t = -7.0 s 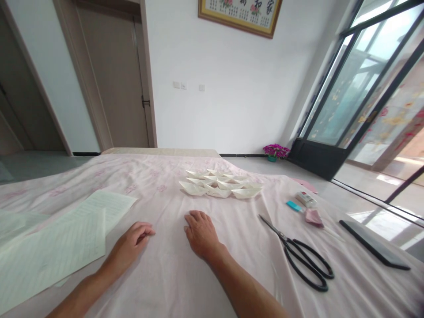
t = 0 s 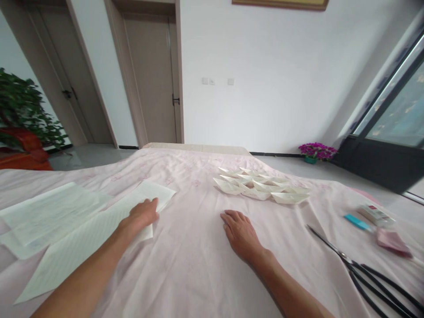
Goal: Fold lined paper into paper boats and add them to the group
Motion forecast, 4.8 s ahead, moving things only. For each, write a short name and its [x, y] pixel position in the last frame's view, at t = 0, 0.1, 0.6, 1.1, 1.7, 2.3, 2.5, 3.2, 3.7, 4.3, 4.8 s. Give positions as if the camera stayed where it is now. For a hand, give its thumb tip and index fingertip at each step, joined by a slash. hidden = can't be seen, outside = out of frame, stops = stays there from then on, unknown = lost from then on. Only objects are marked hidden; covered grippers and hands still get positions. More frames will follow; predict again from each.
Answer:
thin bunch of lined paper sheets: [99, 237] [99, 237] [83, 242] [74, 244] [74, 244] [74, 244] [74, 244] [74, 244] [97, 235] [122, 216] [170, 216]

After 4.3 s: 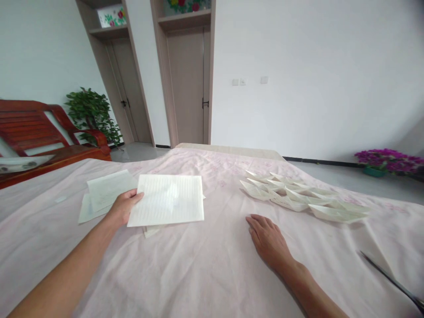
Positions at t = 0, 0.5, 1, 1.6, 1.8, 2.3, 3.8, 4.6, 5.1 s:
thin bunch of lined paper sheets: [169, 200] [205, 206] [207, 211] [210, 205] [212, 204] [212, 203] [211, 202] [214, 203] [214, 203]
left hand: [146, 195]/[146, 193] [184, 207]/[185, 201] [189, 208]/[192, 205] [199, 215]/[199, 208] [200, 215]/[200, 208] [200, 215]/[201, 209] [200, 216]/[201, 210] [200, 217]/[201, 212] [196, 216]/[197, 217]
right hand: [253, 228]/[247, 219] [253, 230]/[247, 220] [246, 233]/[237, 227] [197, 226]/[203, 216] [198, 228]/[203, 217] [201, 228]/[204, 217] [202, 227]/[204, 217] [212, 220]/[209, 222] [214, 218]/[216, 214]

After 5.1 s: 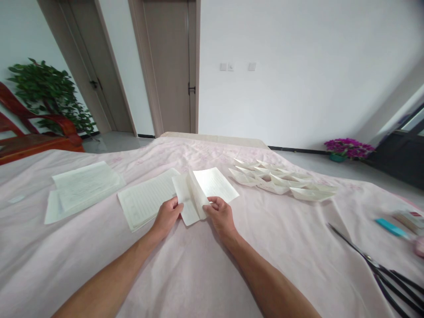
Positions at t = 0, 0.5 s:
left hand: [186, 205]/[187, 206] [188, 196]/[190, 195]
right hand: [205, 206]/[206, 202] [198, 210]/[203, 213]

